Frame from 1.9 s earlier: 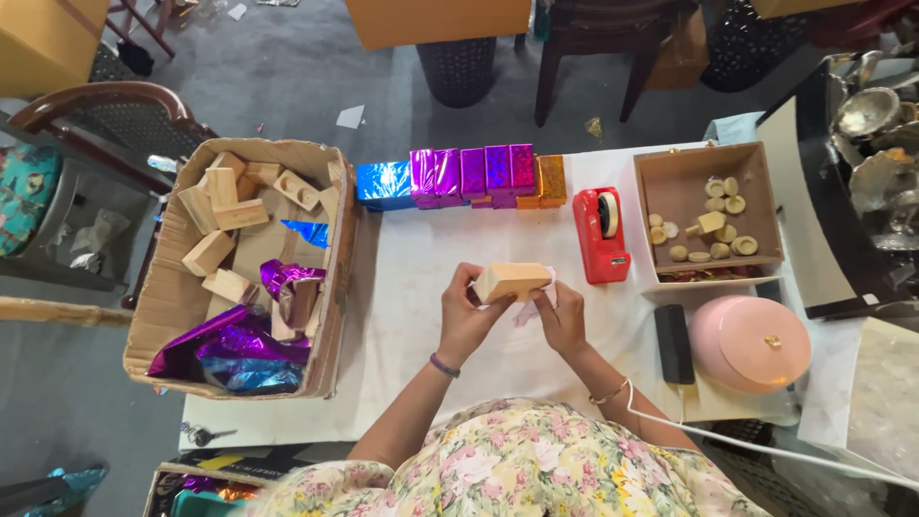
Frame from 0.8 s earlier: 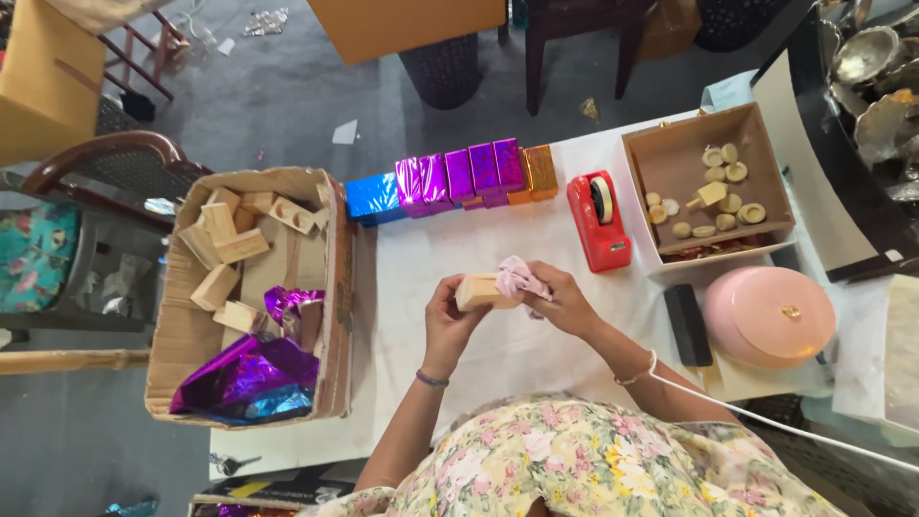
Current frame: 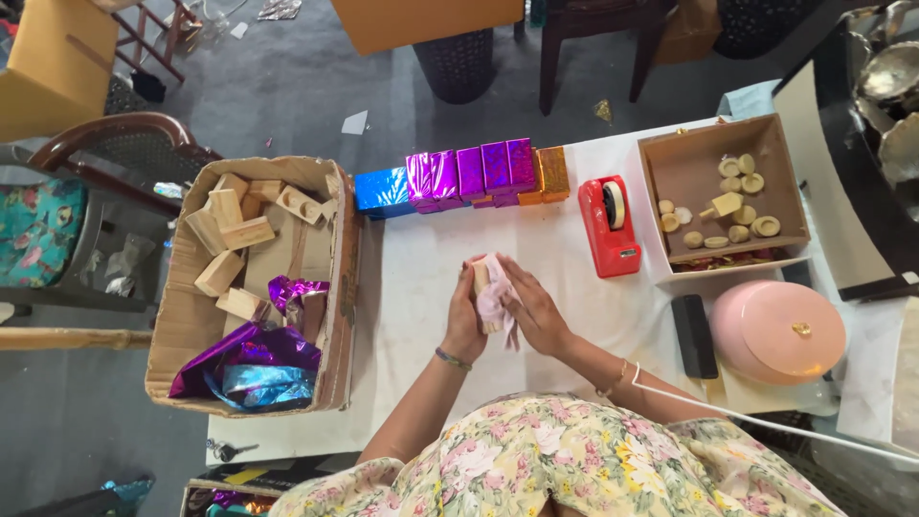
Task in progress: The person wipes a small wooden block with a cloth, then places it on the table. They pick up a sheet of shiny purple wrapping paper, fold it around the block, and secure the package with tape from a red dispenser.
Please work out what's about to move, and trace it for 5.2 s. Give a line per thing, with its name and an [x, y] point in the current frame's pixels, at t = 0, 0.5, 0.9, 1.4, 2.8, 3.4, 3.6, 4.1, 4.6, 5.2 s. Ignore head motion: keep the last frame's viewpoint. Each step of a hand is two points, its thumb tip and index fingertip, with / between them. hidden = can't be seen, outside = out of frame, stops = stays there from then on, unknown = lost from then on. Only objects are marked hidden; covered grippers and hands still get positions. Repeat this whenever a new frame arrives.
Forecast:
wooden block with swivel lid: [484, 292] [473, 284] [510, 311] [508, 306] [485, 299] [498, 292] [503, 289] [520, 294] [492, 275] [495, 300]
pale pink cloth: [497, 297] [501, 293] [512, 262] [507, 260] [490, 280] [490, 286] [524, 256] [535, 271] [646, 297] [646, 297]
left hand: [466, 267]/[485, 257] [462, 264]/[467, 251] [488, 272]/[499, 262] [489, 273]/[495, 263] [508, 299]/[500, 289] [509, 303]/[505, 287] [511, 297]/[502, 274] [532, 306]/[519, 280] [477, 269]/[480, 265] [494, 295]/[482, 273]
right hand: [504, 298]/[499, 263] [503, 293]/[499, 263] [514, 267]/[503, 260] [515, 269]/[499, 263] [502, 289]/[497, 250] [495, 297]/[496, 256] [525, 265]/[532, 230] [544, 257]/[535, 266] [685, 227]/[696, 216] [734, 206]/[754, 193]

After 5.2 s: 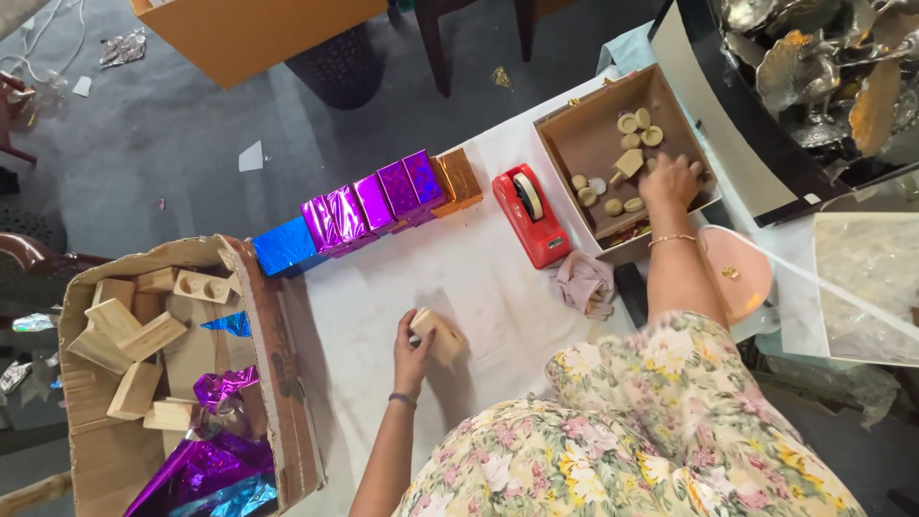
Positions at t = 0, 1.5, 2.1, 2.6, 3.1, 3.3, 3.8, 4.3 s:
small round wooden cup: hidden hidden [490, 319] [461, 336] [450, 333] [444, 337] [430, 345] [431, 345]
left hand: [434, 331]/[416, 310] [452, 345]/[417, 311] [402, 360]/[395, 333] [448, 350]/[434, 335] [454, 354]/[431, 325] [462, 350]/[453, 331] [440, 368]/[430, 343] [438, 366]/[411, 352]
right hand: [642, 173]/[658, 156] [468, 352]/[464, 336] [487, 327]/[488, 316] [463, 335]/[463, 323] [456, 302]/[459, 303] [462, 308]/[450, 309] [464, 335]/[461, 314] [456, 350]/[453, 331]

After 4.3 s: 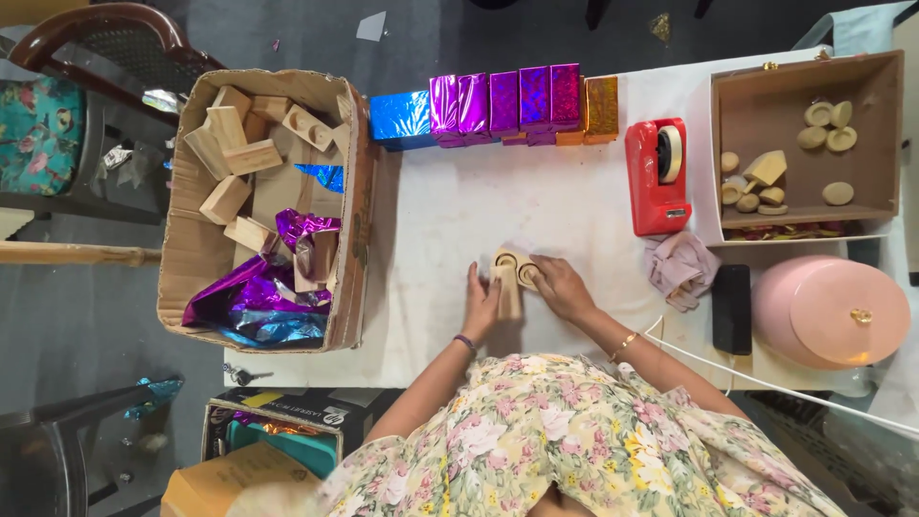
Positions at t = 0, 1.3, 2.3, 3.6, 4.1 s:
wooden block with swivel lid: [515, 273] [493, 274] [545, 252] [577, 251] [577, 251]
purple and silver wrapping sheet: [307, 234] [289, 234] [448, 260] [521, 263] [506, 249]
left hand: [504, 285]/[480, 263] [295, 248]/[281, 226] [429, 256]/[431, 249] [531, 290]/[518, 276] [494, 296]/[504, 284]
right hand: [531, 275]/[532, 257] [529, 282]/[527, 245] [568, 267]/[579, 230] [545, 241]/[545, 230] [562, 212]/[560, 205]

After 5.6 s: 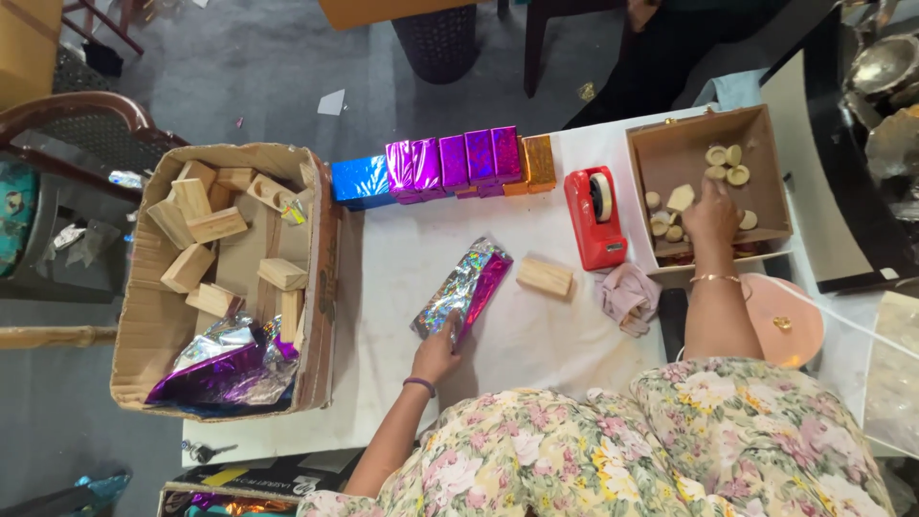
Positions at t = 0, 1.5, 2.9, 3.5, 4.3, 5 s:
purple and silver wrapping sheet: [464, 292] [481, 294] [482, 305] [487, 316] [499, 309] [469, 290]
left hand: [454, 354]/[454, 308] [485, 344]/[475, 284] [502, 334]/[472, 275] [481, 294]/[466, 256] [473, 300]/[475, 268] [473, 311]/[422, 266]
right hand: [692, 198]/[703, 175] [719, 219]/[745, 189] [501, 277]/[499, 255] [508, 268]/[501, 258] [546, 294]/[554, 258] [558, 298]/[563, 268]

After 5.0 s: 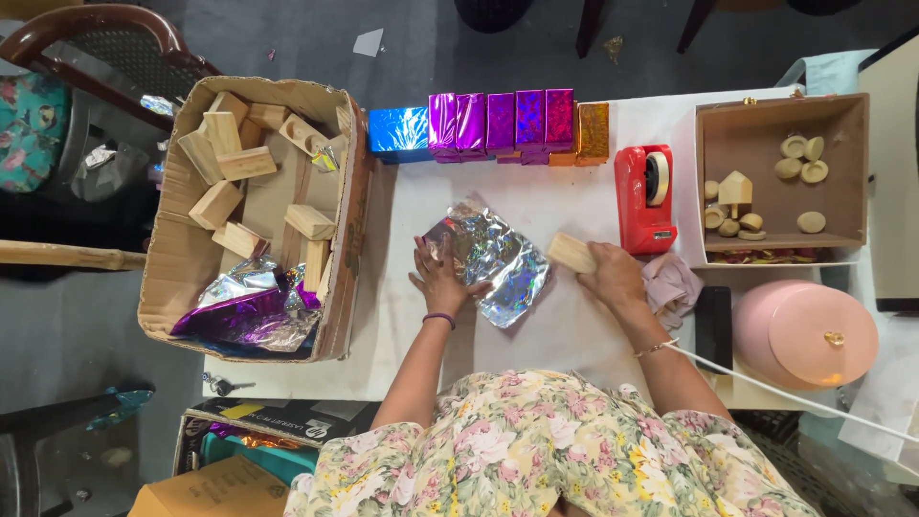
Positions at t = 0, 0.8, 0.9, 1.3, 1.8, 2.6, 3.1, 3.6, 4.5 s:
wooden block with swivel lid: [572, 253] [525, 275] [537, 275] [533, 269] [509, 270] [514, 269] stops
purple and silver wrapping sheet: [491, 260] [492, 255] [501, 259] [512, 263] [505, 277] [511, 263] [510, 264] [508, 285] [516, 280]
left hand: [493, 281]/[445, 231] [493, 262]/[484, 235] [511, 273]/[489, 240] [519, 312]/[507, 244] [493, 301]/[477, 243] [492, 238]/[492, 202] [493, 243]/[496, 241] [494, 288]/[499, 265] [489, 280]/[497, 266]
right hand: [583, 277]/[592, 246] [537, 298]/[542, 266] [546, 299]/[554, 268] [552, 285]/[549, 252] [524, 283]/[522, 257] [534, 310]/[525, 279] [545, 304]/[540, 298] [539, 293]/[542, 282] [552, 292]/[558, 267]

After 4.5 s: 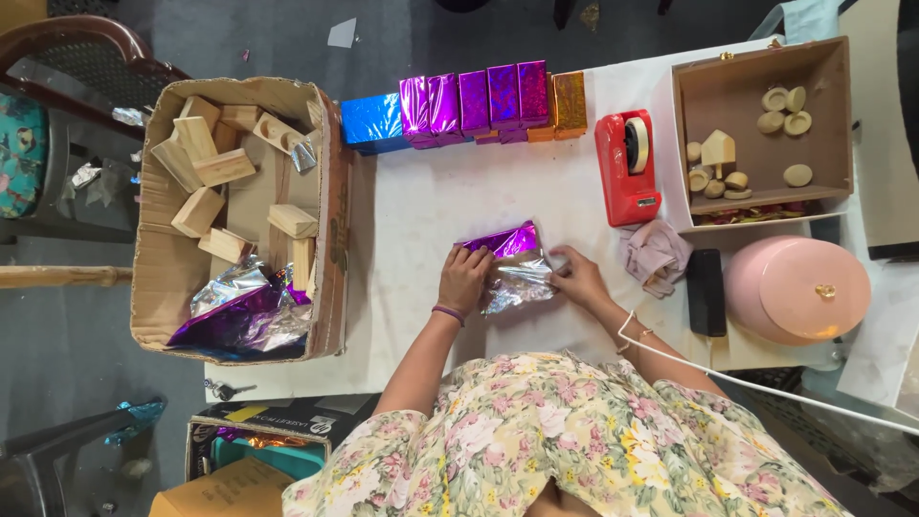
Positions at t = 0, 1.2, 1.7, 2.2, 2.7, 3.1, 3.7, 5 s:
left hand: [483, 268]/[490, 253] [485, 274]/[490, 254] [485, 274]/[490, 255] [479, 291]/[484, 268] [491, 264]/[490, 230] [491, 265]/[491, 238] [491, 261]/[491, 235] [496, 325]/[481, 271]
right hand: [547, 275]/[552, 249] [516, 266]/[513, 254] [513, 260]/[511, 247] [519, 260]/[514, 247] [515, 262]/[506, 226] [524, 255]/[506, 231] [518, 257]/[509, 222] [542, 281]/[539, 273]

